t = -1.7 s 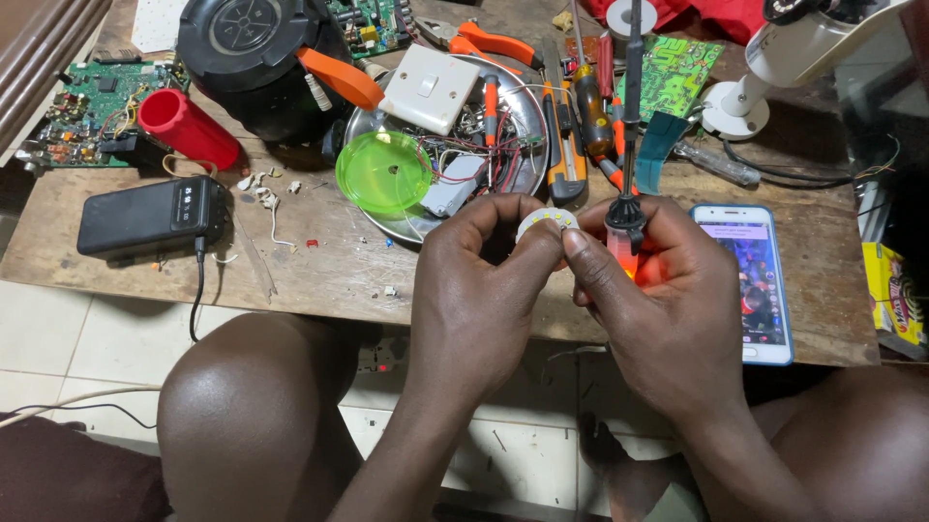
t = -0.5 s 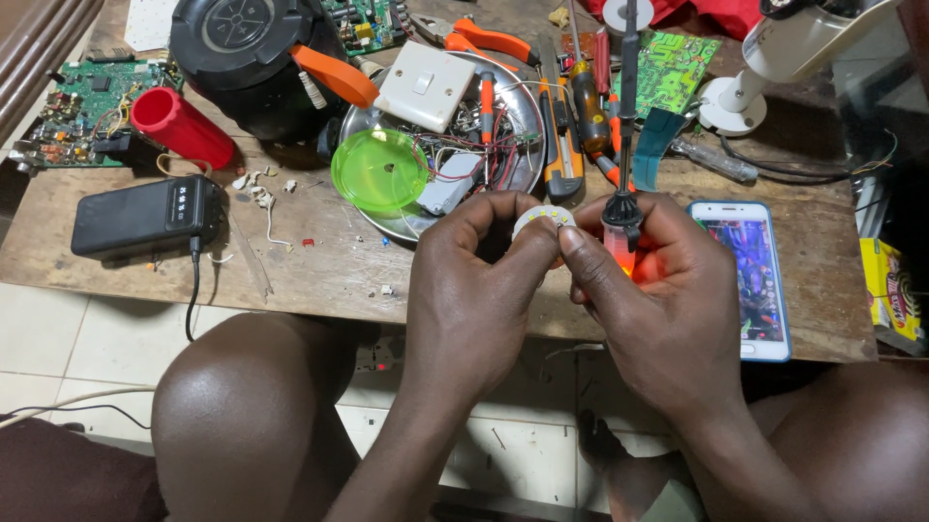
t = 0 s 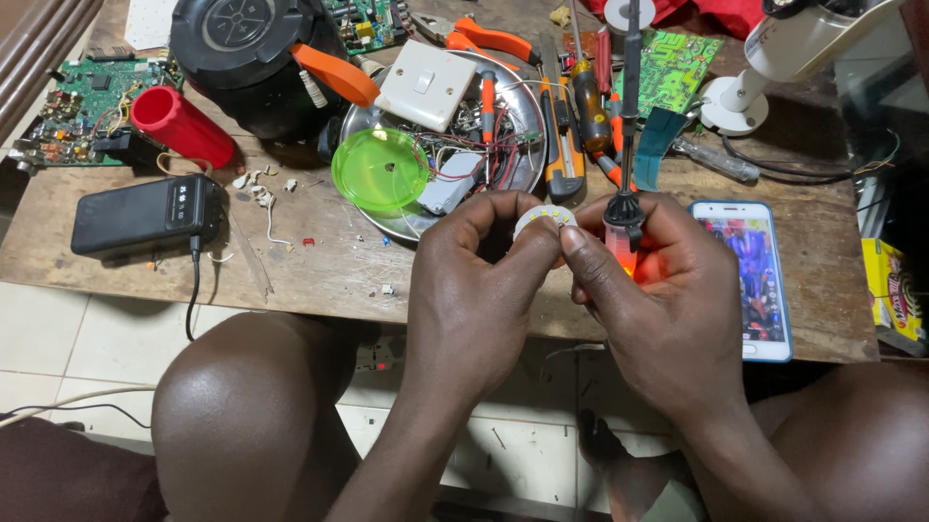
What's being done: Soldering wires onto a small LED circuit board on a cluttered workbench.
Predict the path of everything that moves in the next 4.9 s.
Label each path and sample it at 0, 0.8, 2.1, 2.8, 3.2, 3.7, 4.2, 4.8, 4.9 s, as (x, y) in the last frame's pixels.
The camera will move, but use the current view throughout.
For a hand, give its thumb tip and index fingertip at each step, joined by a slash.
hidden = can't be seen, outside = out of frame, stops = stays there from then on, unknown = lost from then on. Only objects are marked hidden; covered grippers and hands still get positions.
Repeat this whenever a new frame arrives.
soldering iron with glowing orange handle: (623, 212) (622, 210) (624, 210) (623, 209) (637, 206) (649, 199) stops
left hand: (548, 230)/(556, 229) (550, 231)/(557, 229) (550, 231)/(557, 229) (549, 230)/(557, 228) (537, 225)/(550, 211) (532, 224)/(548, 211) (539, 224)/(552, 211) stops
right hand: (566, 250)/(574, 231) (566, 251)/(573, 233) (567, 249)/(574, 232) (568, 251)/(572, 231) (582, 240)/(582, 227) (595, 234)/(594, 217) stops

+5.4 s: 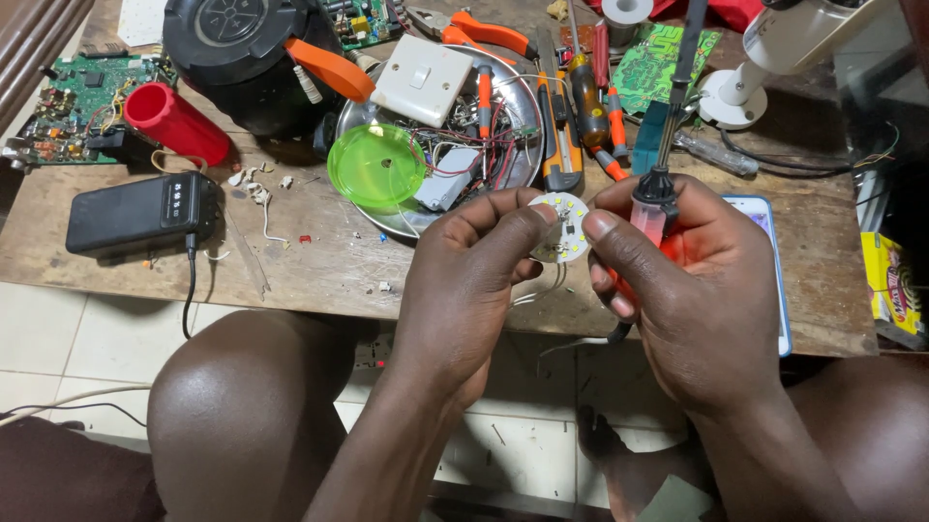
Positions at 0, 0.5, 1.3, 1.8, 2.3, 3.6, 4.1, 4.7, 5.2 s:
round white LED circuit board with wires: (557, 226) (563, 229) (568, 233) (572, 233) (577, 231) (580, 233) (575, 233) stops
soldering iron with glowing orange handle: (655, 190) (660, 187) (663, 187) (668, 184) (676, 181) (675, 180) (667, 186) stops
left hand: (542, 224)/(555, 210) (547, 225)/(562, 212) (560, 230)/(576, 220) (566, 233)/(577, 222) (572, 236)/(581, 217) (558, 226)/(582, 215) (565, 224)/(584, 216) (571, 225)/(578, 211) (561, 223)/(580, 212)
right hand: (599, 228)/(600, 212) (601, 224)/(603, 207) (599, 230)/(610, 207) (600, 230)/(616, 206) (606, 224)/(619, 207) (603, 226)/(622, 204) (599, 229)/(615, 206) stops

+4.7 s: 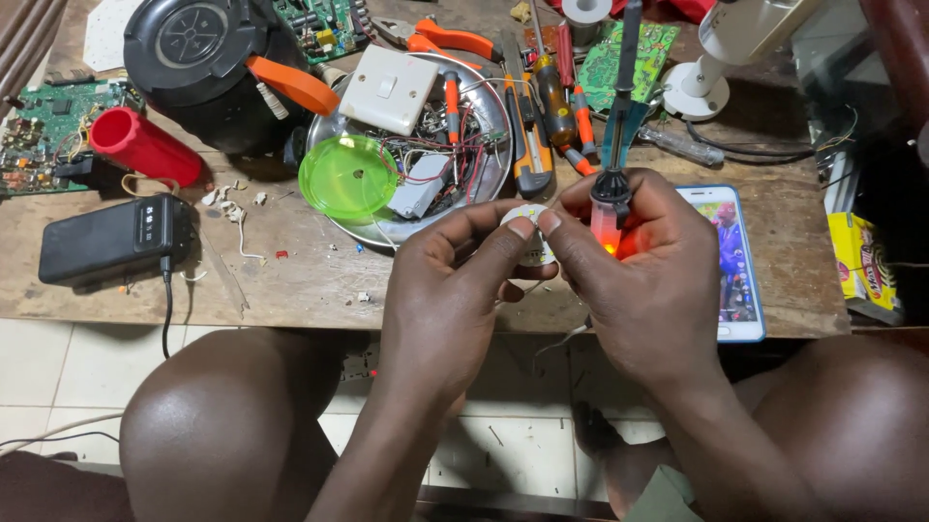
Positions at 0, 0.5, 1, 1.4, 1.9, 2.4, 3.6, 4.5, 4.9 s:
left hand: (529, 228)/(539, 214) (520, 227)/(541, 215) (521, 227)/(539, 213) (522, 225)/(537, 217) (522, 225)/(539, 215) (519, 225)/(537, 215) (515, 224)/(536, 215) (503, 224)/(522, 215) (495, 220)/(514, 210)

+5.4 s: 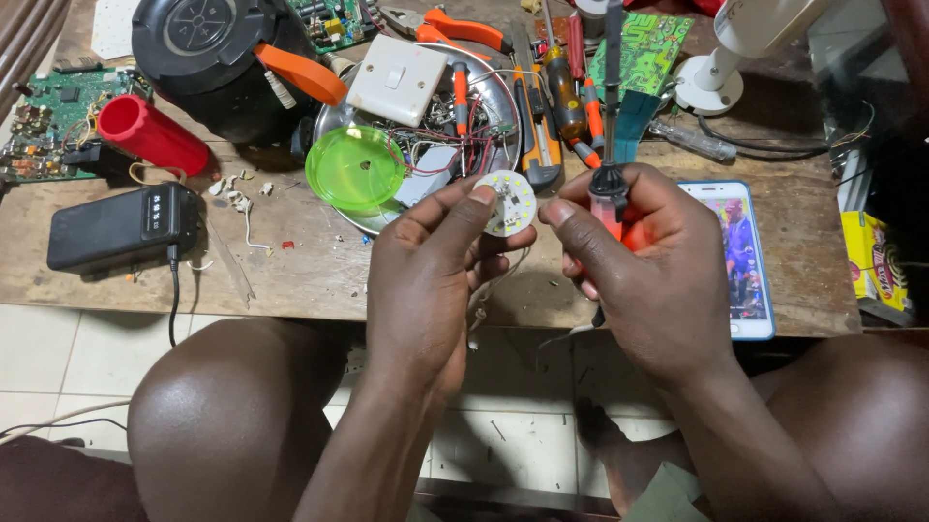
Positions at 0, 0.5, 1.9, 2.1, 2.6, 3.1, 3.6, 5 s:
round white LED circuit board with wires: (504, 203) (512, 207) (517, 227) (519, 231) (510, 238) (507, 238) (512, 235) (543, 221)
soldering iron with glowing orange handle: (608, 184) (608, 185) (582, 233) (576, 240) (567, 249) (560, 254) (568, 246) (624, 216)
left hand: (485, 202)/(500, 187) (493, 207)/(503, 189) (512, 216)/(533, 206) (507, 223)/(531, 227) (505, 233)/(516, 214) (504, 221)/(518, 217) (500, 222)/(511, 210) (529, 219)/(548, 198)
right hand: (557, 220)/(563, 210) (557, 219)/(562, 208) (543, 252)/(542, 219) (545, 261)/(541, 225) (532, 264)/(528, 236) (533, 273)/(520, 235) (529, 263)/(525, 234) (569, 232)/(564, 201)

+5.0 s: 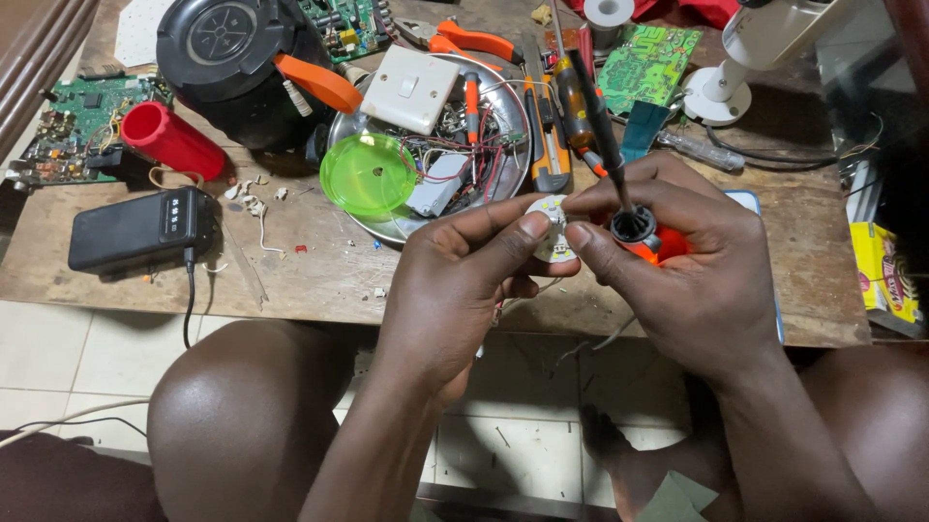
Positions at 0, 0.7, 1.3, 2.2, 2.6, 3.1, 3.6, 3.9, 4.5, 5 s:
round white LED circuit board with wires: (553, 229) (555, 235) (552, 251) (556, 261) (556, 258) (553, 256) (546, 247) (549, 248) (553, 246) (550, 238)
soldering iron with glowing orange handle: (633, 225) (652, 197) (638, 203) (608, 212) (609, 210) (607, 211) (632, 198) (625, 204) stops
left hand: (539, 227)/(557, 207) (544, 228)/(556, 186) (547, 234)/(557, 214) (544, 249)/(550, 218) (534, 251)/(554, 218) (526, 252)/(553, 213) (534, 225)/(546, 207) (536, 225)/(548, 210) (544, 233)/(552, 209) (549, 235)/(550, 203)
right hand: (579, 240)/(574, 210) (594, 225)/(594, 215) (587, 225)/(582, 223) (578, 232)/(580, 235) (583, 235)/(581, 233) (578, 228)/(583, 232) (591, 221)/(582, 215) (579, 229)/(572, 225) stops

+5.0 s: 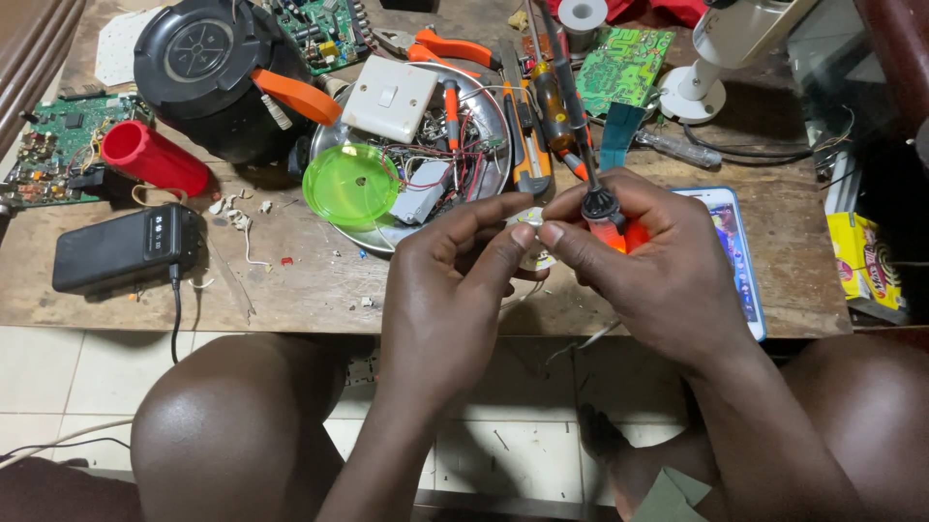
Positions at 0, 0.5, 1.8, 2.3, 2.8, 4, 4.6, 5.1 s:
round white LED circuit board with wires: (531, 241) (531, 238) (521, 239) (517, 241) (521, 236) (526, 223) (530, 223) (523, 228)
soldering iron with glowing orange handle: (599, 206) (596, 212) (590, 198) (588, 200) (595, 195) (619, 191) (601, 207) (597, 211)
right hand: (555, 236)/(553, 233) (550, 243)/(546, 231) (542, 241)/(540, 236) (535, 242)/(536, 239) (542, 238)/(544, 233) (567, 225)/(560, 215) (553, 240)/(552, 228) (548, 240)/(545, 230)

